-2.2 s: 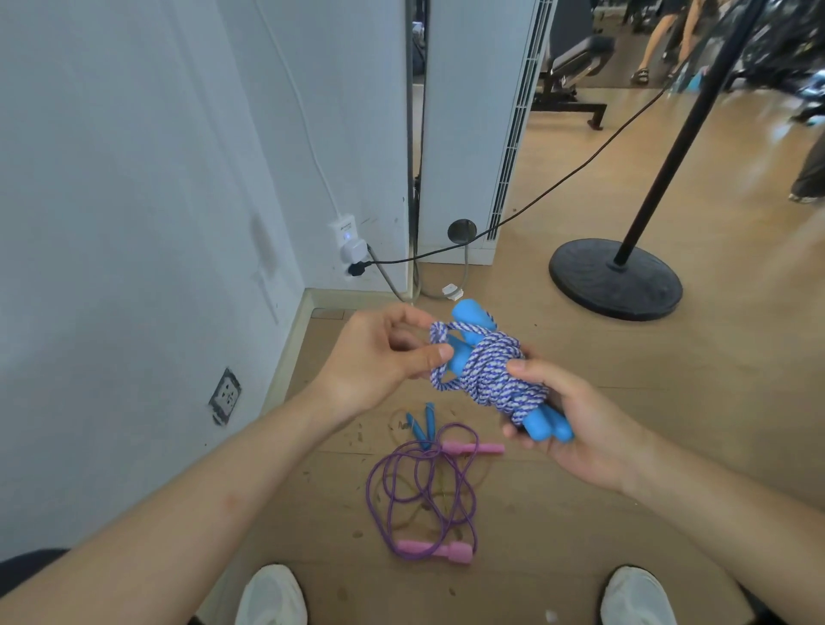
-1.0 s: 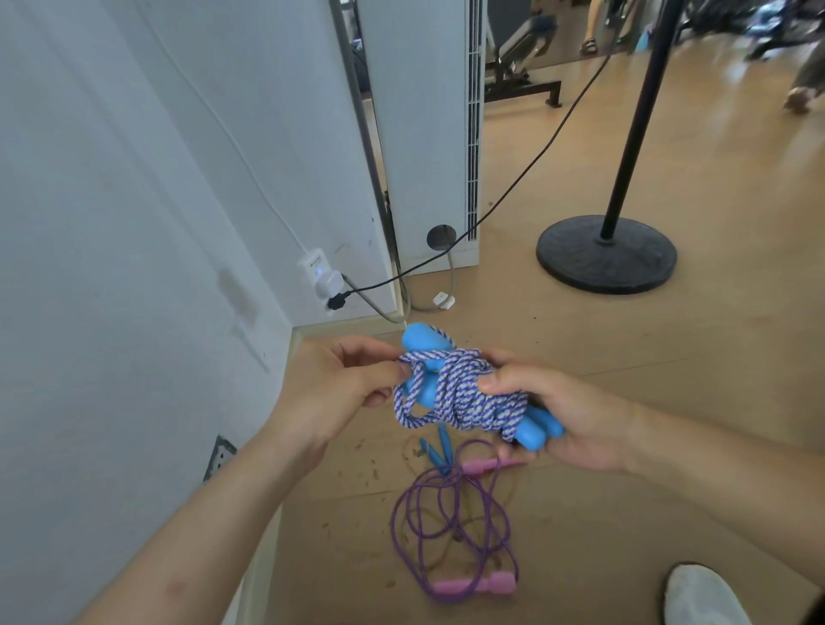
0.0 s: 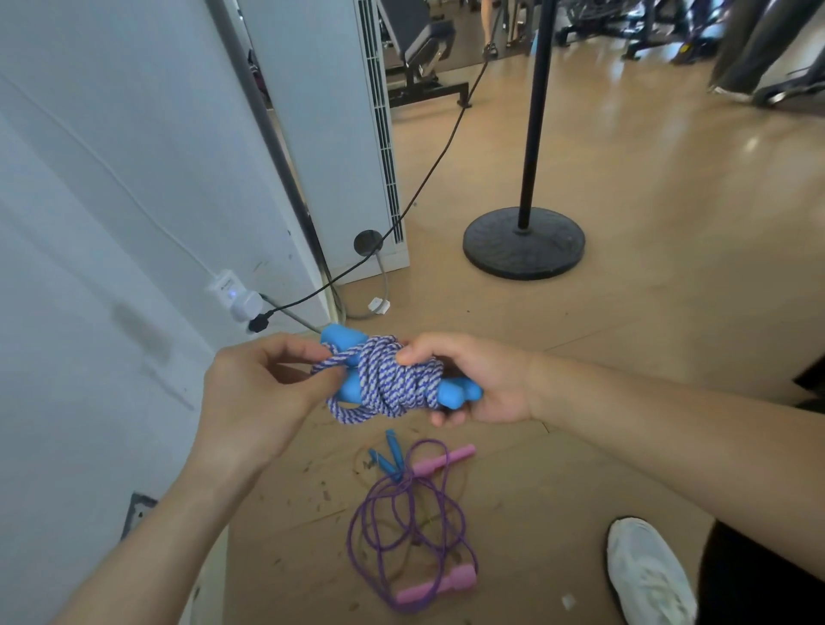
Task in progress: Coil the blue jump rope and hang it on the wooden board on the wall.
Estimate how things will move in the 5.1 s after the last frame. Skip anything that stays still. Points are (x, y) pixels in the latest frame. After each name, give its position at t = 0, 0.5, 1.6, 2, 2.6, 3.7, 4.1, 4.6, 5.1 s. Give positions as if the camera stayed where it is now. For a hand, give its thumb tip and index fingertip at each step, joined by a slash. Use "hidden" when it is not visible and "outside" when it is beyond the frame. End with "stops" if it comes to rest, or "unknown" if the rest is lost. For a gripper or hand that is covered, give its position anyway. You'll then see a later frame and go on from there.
blue and white striped jump rope with blue handles: (389, 379) (388, 386) (396, 427) (388, 428) (357, 446) (381, 413) (362, 407) (230, 409) outside
left hand: (342, 370)/(331, 360) (315, 361)/(312, 332) (360, 380)/(359, 379) (344, 360)/(342, 362) (344, 360)/(342, 360) (363, 420)/(337, 401) (343, 427)/(329, 390) (179, 317)/(186, 330) unknown
right hand: (395, 365)/(398, 384) (401, 377)/(401, 395) (370, 413)/(351, 387) (369, 394)/(361, 382) (356, 385)/(335, 385) (362, 330)/(361, 336) (346, 330)/(344, 335) (169, 299)/(158, 299) outside

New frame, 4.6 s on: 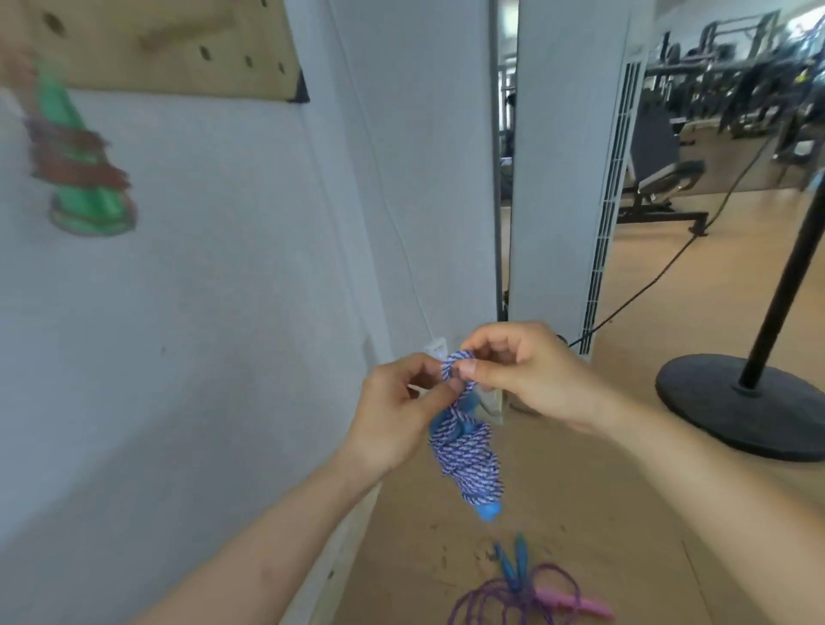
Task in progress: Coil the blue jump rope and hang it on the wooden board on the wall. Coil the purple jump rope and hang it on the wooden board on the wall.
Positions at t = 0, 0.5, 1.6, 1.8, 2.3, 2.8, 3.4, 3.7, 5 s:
blue and white striped jump rope with blue handles: (465, 445) (340, 336) (302, 187) (283, 195) (297, 200) (248, 169) stops
purple jump rope with pink handles: (522, 600) (522, 600) (522, 600) (522, 600) (522, 600) (522, 600) (522, 600) (522, 600) (516, 565)
left hand: (461, 380)/(458, 388) (277, 203)/(288, 212) (193, 8)/(197, 22) (176, 5)/(178, 19) (215, 72)/(202, 58) (396, 381)/(399, 378) outside outside outside
right hand: (460, 369)/(457, 368) (315, 216)/(313, 198) (248, 31)/(234, 12) (244, 54)/(215, 17) (265, 102)/(239, 22) (433, 355)/(424, 349) outside outside (614, 581)/(617, 588)

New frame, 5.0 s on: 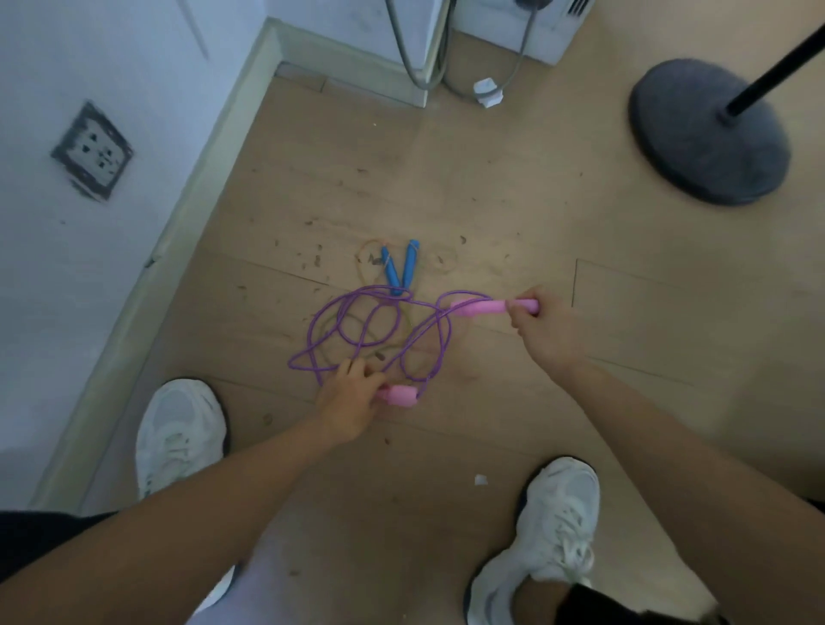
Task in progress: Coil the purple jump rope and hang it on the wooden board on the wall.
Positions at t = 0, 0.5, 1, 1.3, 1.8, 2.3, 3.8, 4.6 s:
purple jump rope with pink handles: (400, 341) (403, 307) (472, 162) (500, 132) (452, 18) (397, 79) outside (572, 185)
left hand: (376, 407)/(378, 389) (348, 230)/(351, 257) outside (511, 139)/(508, 129) outside outside/(368, 30) (474, 169)/(465, 234) (420, 185)/(333, 196)
right hand: (510, 304)/(511, 309) (629, 200)/(619, 210) (665, 145)/(632, 78) (521, 146)/(479, 84) (506, 108)/(447, 72) (454, 212)/(462, 78) (632, 1)/(560, 45) (535, 281)/(599, 255)

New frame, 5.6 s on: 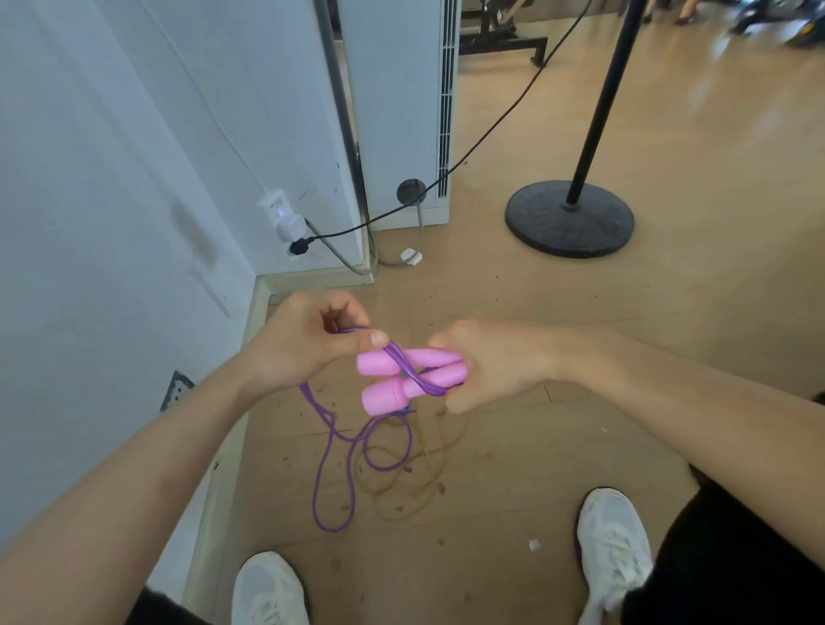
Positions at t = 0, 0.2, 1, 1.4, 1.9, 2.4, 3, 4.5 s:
purple jump rope with pink handles: (406, 378) (418, 334) (441, 248) (421, 317) (395, 408) (401, 288) (443, 264) (412, 295)
left hand: (386, 335)/(367, 334) (356, 298)/(357, 311) (384, 352)/(389, 353) (383, 344)/(353, 362) (351, 330)/(343, 322) (323, 318)/(322, 321) (370, 373)/(375, 383) (385, 380)/(391, 368)
right hand: (452, 401)/(461, 378) (470, 358)/(472, 347) (448, 264)/(455, 263) (439, 332)/(447, 328) (436, 418)/(387, 390) (423, 302)/(403, 305) (455, 275)/(470, 261) (430, 298)/(434, 294)

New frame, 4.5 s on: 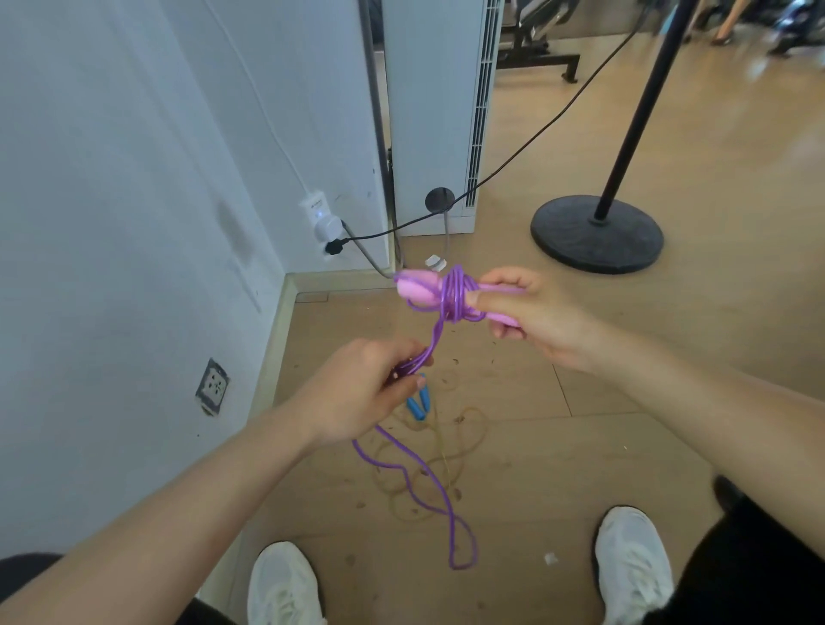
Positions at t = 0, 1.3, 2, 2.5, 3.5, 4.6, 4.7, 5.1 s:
purple jump rope with pink handles: (451, 296) (421, 303) (442, 303) (452, 308) (490, 322) (475, 306) (489, 297) (499, 368)
left hand: (421, 377)/(427, 366) (415, 317)/(405, 331) (425, 343)/(431, 345) (413, 344)/(436, 306) (370, 371)/(381, 378) (413, 370)/(422, 380) (402, 373)/(413, 388) (373, 371)/(380, 386)
right hand: (468, 301)/(472, 297) (416, 330)/(406, 310) (443, 315)/(427, 300) (451, 301)/(437, 294) (485, 315)/(468, 308) (475, 291)/(466, 301) (493, 279)/(476, 287) (503, 368)/(465, 360)

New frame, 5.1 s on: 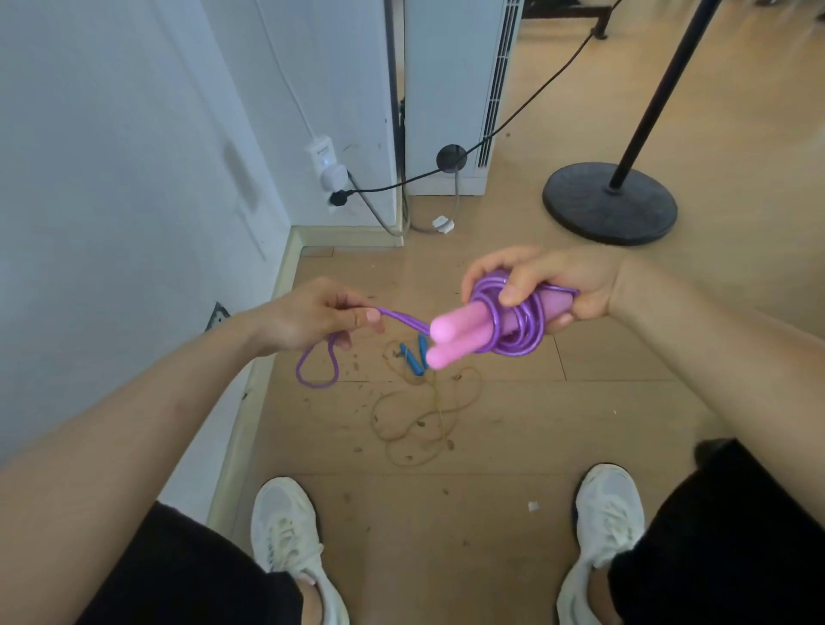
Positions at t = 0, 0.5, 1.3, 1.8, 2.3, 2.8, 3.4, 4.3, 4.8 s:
purple jump rope with pink handles: (503, 316) (466, 338) (498, 235) (479, 344) (454, 286) (435, 268) (440, 303) (453, 312) (474, 297)
left hand: (379, 314)/(385, 330) (413, 271)/(432, 294) (396, 325)/(425, 313) (387, 320)/(382, 328) (432, 299)/(447, 283) (451, 306)/(439, 249) (442, 291)/(438, 288) (452, 258)/(433, 282) (414, 265)/(408, 234)
right hand: (508, 311)/(471, 305) (459, 347)/(452, 322) (503, 224)/(493, 227) (483, 348)/(451, 328) (454, 280)/(455, 256) (458, 289)/(443, 231) (445, 339)/(428, 259) (439, 248)/(417, 272) (461, 265)/(455, 260)

